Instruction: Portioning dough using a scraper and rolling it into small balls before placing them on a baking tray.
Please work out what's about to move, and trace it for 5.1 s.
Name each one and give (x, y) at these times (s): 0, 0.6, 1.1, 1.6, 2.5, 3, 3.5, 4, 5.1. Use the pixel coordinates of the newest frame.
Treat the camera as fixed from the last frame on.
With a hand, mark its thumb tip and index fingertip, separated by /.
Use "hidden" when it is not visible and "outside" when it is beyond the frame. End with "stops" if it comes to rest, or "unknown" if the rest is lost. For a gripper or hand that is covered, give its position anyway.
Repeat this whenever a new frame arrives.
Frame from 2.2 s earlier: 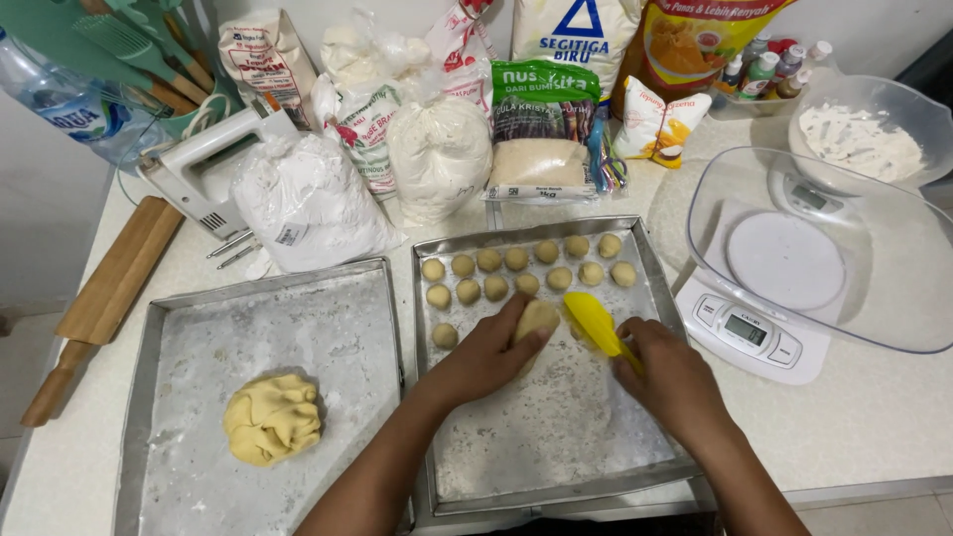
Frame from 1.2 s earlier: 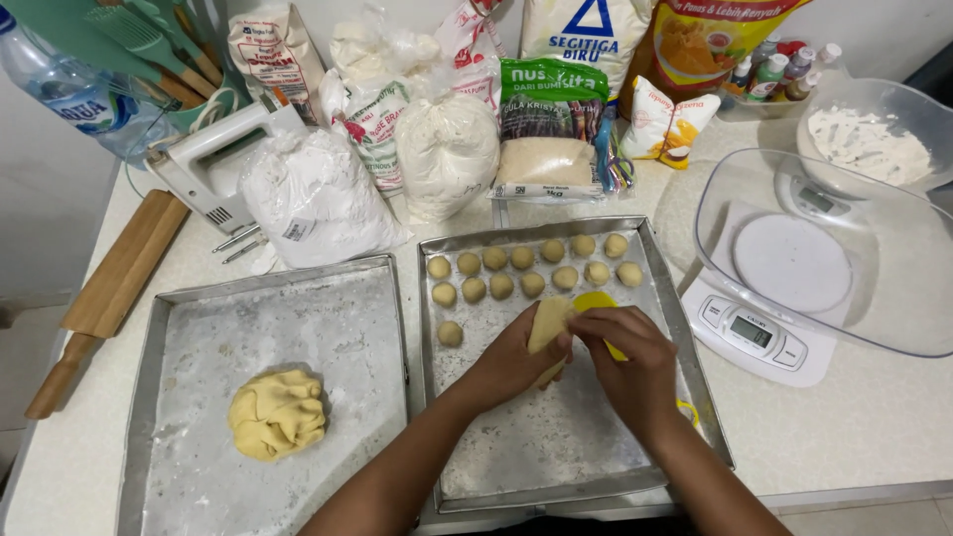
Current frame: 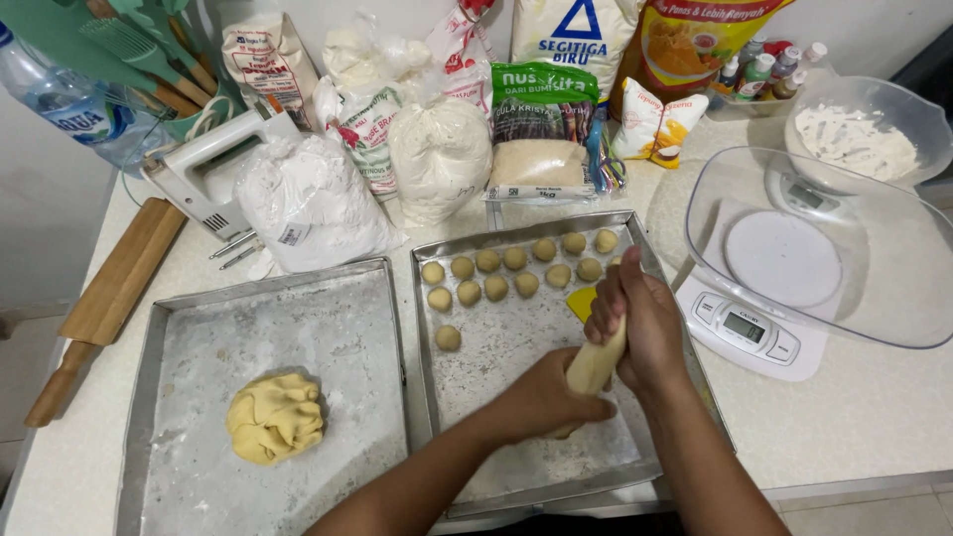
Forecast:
yellow plastic spatula: (585, 307) (585, 307) (585, 307) (585, 307) (585, 307) (585, 307) (611, 339) (604, 339) (598, 327)
long roll of dough: (593, 366) (582, 390) (589, 378) (600, 391) (575, 387) (561, 385) (525, 373) (480, 395) (475, 393)
left hand: (617, 412)/(609, 386) (621, 444)/(570, 432) (601, 404)/(580, 430) (590, 447)/(589, 448) (545, 456)/(536, 448) (531, 447)/(505, 434) (514, 414)/(490, 379) (573, 364)/(568, 338) (590, 372)/(572, 349)
right hand: (634, 246)/(621, 311) (635, 268)/(608, 318) (641, 253)/(637, 322) (715, 250)/(689, 323) (653, 283)/(647, 296) (651, 273)/(631, 296) (604, 328)/(606, 321) (617, 360)/(614, 322) (608, 347)/(610, 351)

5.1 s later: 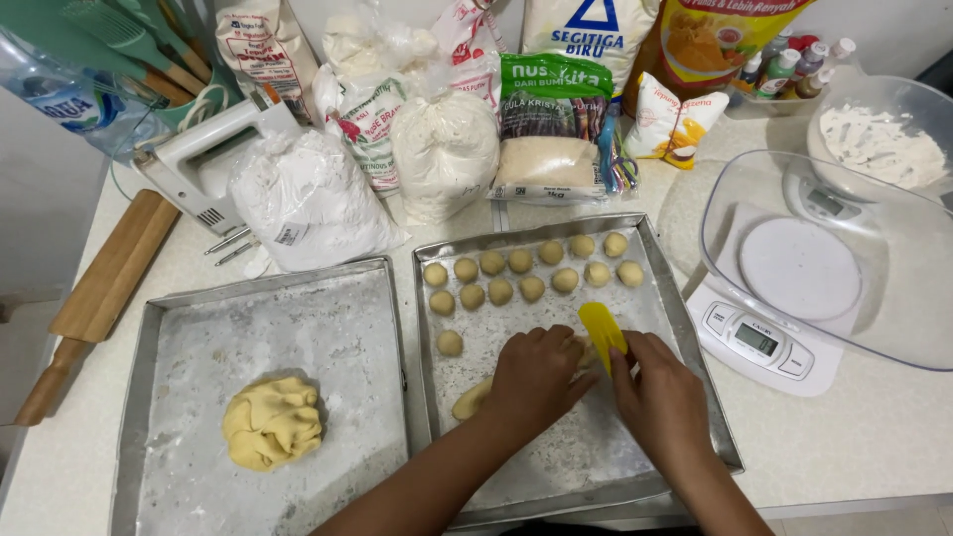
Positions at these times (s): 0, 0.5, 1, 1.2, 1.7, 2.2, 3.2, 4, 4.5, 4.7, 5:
yellow plastic spatula: (609, 341) (593, 342) (575, 327) (566, 320) (556, 313) (601, 344) (629, 353) (618, 340) stops
small piece of dough: hidden hidden hidden hidden hidden (573, 330) (573, 330) (805, 240) (825, 262) stops
left hand: (594, 377)/(577, 354) (576, 350)/(557, 366) (567, 348)/(557, 369) (567, 346)/(559, 367) (565, 353)/(565, 349) (577, 357)/(564, 347) (562, 358)/(553, 347) stops
right hand: (615, 354)/(616, 358) (603, 358)/(609, 366) (594, 353)/(589, 358) (589, 346)/(583, 354) (575, 331)/(576, 345) (600, 319)/(605, 336) (626, 321)/(619, 304) (798, 251)/(802, 227) (597, 303)/(594, 291) (585, 317)/(578, 308) (586, 322)/(578, 310)

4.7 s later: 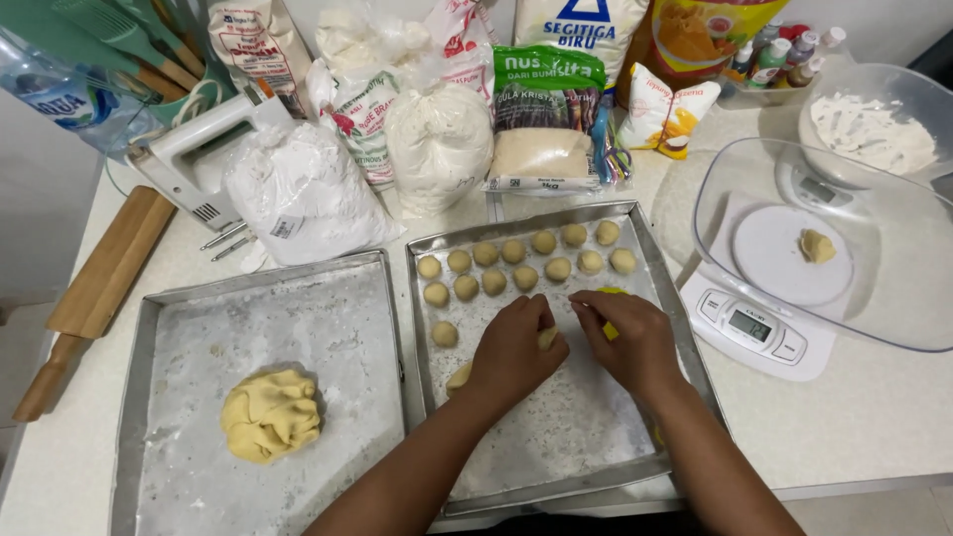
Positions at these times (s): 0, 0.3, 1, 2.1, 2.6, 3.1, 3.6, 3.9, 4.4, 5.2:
yellow plastic spatula: (610, 329) (610, 329) (610, 329) (609, 329) (601, 344) (585, 351) (553, 321) (552, 324) (623, 358) (616, 369)
long roll of dough: (462, 377) (462, 377) (462, 377) (466, 376) (544, 348) (459, 376) (540, 340) (544, 349) (540, 344) (538, 342)
left hand: (559, 341)/(548, 335) (558, 341)/(549, 333) (556, 338)/(552, 333) (556, 352)/(555, 342) (550, 360)/(554, 340) (559, 351)/(550, 347) (549, 346)/(548, 352) (562, 362)/(547, 352) (550, 354)/(544, 341) (552, 356)/(542, 344)
right hand: (580, 305)/(572, 296) (581, 310)/(573, 298) (584, 309)/(574, 301) (608, 327)/(618, 299) (596, 325)/(604, 297) (585, 342)/(578, 331) (569, 343)/(556, 340) (562, 333)/(558, 324) (620, 309)/(621, 290) (737, 250)/(748, 239)

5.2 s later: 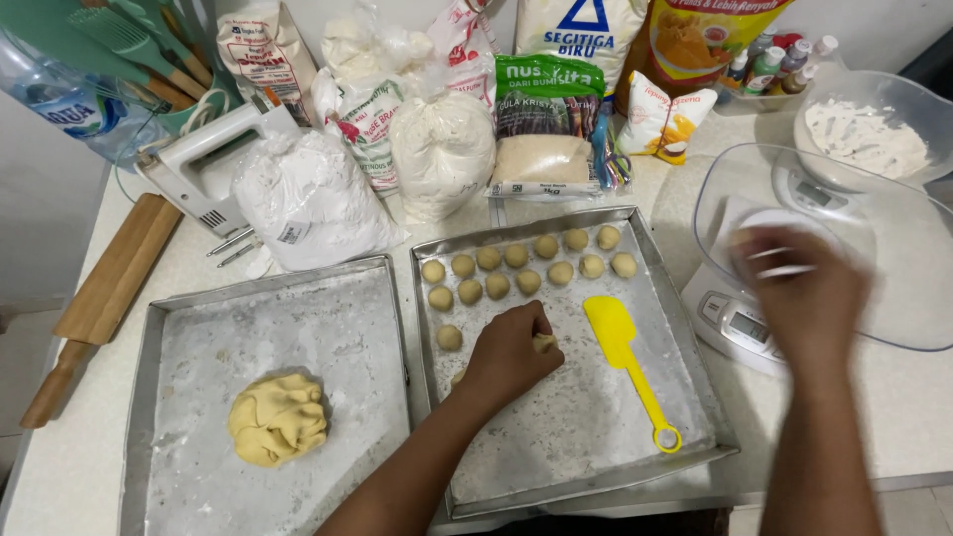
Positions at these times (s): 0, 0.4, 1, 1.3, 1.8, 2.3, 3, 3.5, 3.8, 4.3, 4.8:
long roll of dough: (542, 342) (543, 343) (542, 344) (467, 380) (526, 356) stops
small piece of dough: (815, 247) (815, 246) (813, 242) (738, 218) (544, 295) (555, 293) (543, 283) (550, 307) (559, 309) (547, 299) (527, 277)
left hand: (556, 356)/(545, 345) (558, 355)/(547, 344) (559, 354)/(547, 343) (565, 353)/(559, 317) (560, 302)/(547, 282) (558, 299)/(549, 288) (547, 286)/(548, 275) (551, 300)/(558, 300) (561, 299)/(572, 304) (543, 289)/(558, 289) (530, 279)/(525, 263)
right hand: (736, 251)/(747, 239) (846, 241)/(837, 242) (812, 250)/(823, 252) (753, 221)/(752, 207) (561, 288)/(555, 278) (564, 294)/(560, 283) (549, 299)/(564, 284) (564, 298)/(557, 293) (573, 289)/(572, 285) (628, 247)/(626, 244) (541, 334)/(540, 324)

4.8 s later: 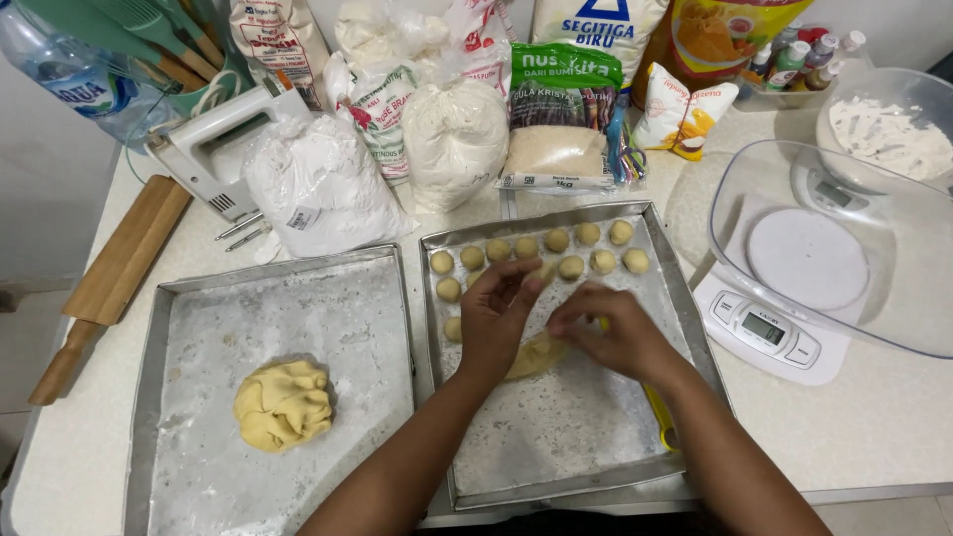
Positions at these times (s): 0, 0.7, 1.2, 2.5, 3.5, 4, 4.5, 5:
yellow plastic spatula: (645, 387) (645, 387) (645, 387) (645, 387) (645, 387) (645, 387) (638, 357) (628, 335)
small piece of dough: (542, 275) (828, 251) (811, 243) (811, 243) (807, 241) (635, 305) (593, 356) (587, 338)
left hand: (543, 277)/(539, 260) (577, 325)/(581, 317) (575, 330)/(574, 323) (573, 326)/(559, 318) (582, 324)/(553, 327) (563, 337)/(558, 327) (592, 373)/(591, 348) (583, 344)/(577, 333)
right hand: (552, 333)/(551, 323) (846, 237)/(840, 239) (837, 226)/(815, 227) (601, 279)/(585, 272) (798, 234)/(831, 209) (642, 316)/(627, 277) (615, 348)/(634, 320) (623, 334)/(619, 300)

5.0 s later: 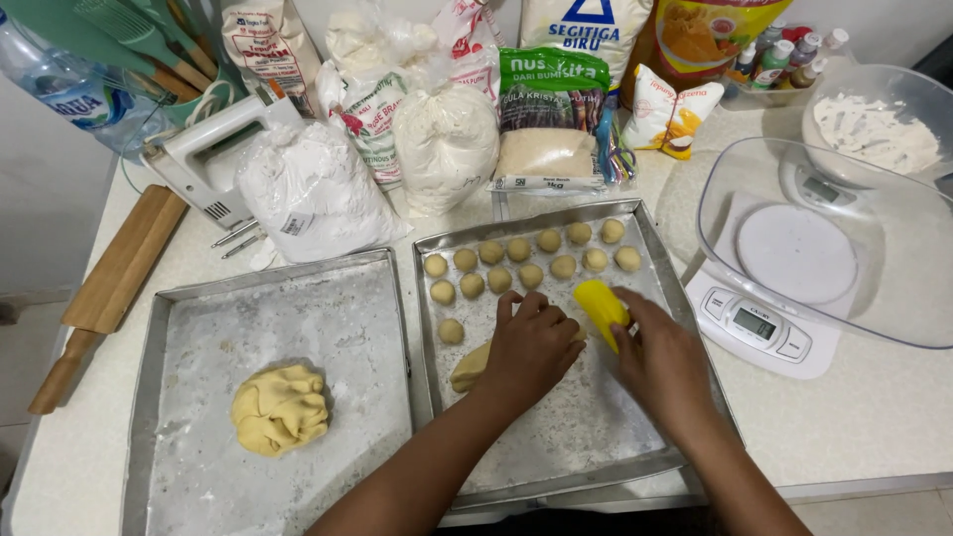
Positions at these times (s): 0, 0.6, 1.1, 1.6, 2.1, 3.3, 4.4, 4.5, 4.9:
yellow plastic spatula: (614, 331) (572, 322) (613, 349) (620, 348) (620, 348) (620, 348) (620, 348) (620, 348) (608, 332)
small piece of dough: (579, 337) (577, 337) (574, 337) (804, 235) (802, 250) (802, 250) (789, 252) (803, 253) (803, 253)
left hand: (576, 342)/(570, 332) (575, 342)/(567, 335) (583, 340)/(578, 326) (579, 322)/(576, 292) (536, 330)/(556, 298) (570, 340)/(577, 308) (534, 345)/(570, 294) (534, 348)/(572, 296) (557, 338)/(574, 316)
right hand: (614, 332)/(610, 298) (588, 344)/(585, 338) (610, 327)/(621, 311) (819, 217)/(835, 214) (696, 233)/(688, 226) (592, 283)/(585, 277) (801, 248)/(795, 242) (728, 278)/(725, 264) (611, 355)/(596, 305)

